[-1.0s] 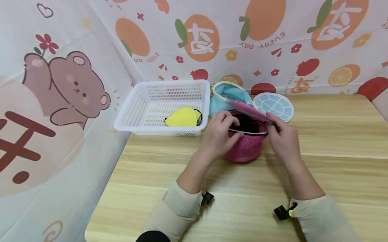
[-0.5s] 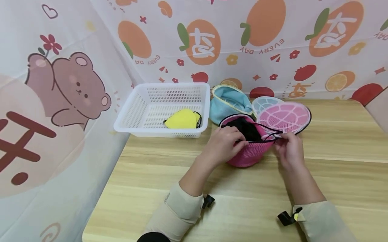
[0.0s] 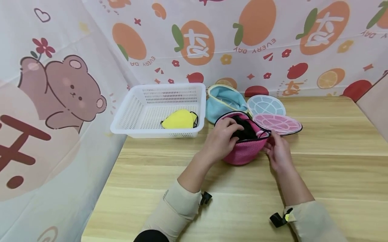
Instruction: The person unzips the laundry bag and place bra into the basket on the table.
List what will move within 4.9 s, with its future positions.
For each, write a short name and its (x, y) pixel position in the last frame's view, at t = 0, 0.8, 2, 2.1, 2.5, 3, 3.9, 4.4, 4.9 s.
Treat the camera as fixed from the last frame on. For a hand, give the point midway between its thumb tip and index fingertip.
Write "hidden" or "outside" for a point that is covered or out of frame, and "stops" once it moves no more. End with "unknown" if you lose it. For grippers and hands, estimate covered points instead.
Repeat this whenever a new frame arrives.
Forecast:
black bra with thin straps: (246, 130) (248, 138) (245, 120) (243, 116) (237, 103) (196, 90) (155, 118) (150, 118) (150, 118)
left hand: (231, 133) (238, 141) (231, 119) (229, 116) (223, 101) (182, 92) (143, 115) (175, 106) (235, 134)
right hand: (261, 131) (256, 134) stops

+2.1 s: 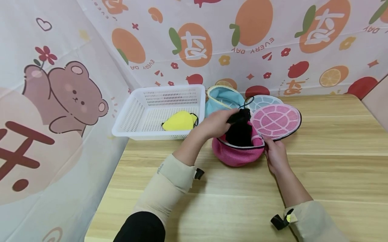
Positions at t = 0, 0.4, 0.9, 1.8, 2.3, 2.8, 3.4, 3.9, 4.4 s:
black bra with thin straps: (239, 117) (231, 105) (191, 92) (155, 120) (148, 120) stops
black bra: (239, 136) (239, 136) (239, 136) (239, 136) (239, 136) (239, 136) (241, 139) (242, 144) (243, 125)
left hand: (227, 117) (220, 103) (179, 94) (143, 117) (174, 108) (233, 135) (235, 148) (234, 147) (237, 122)
right hand: (254, 137) (254, 136) (255, 136) (254, 136) (254, 137) (254, 136) (257, 141) (249, 147) (251, 143)

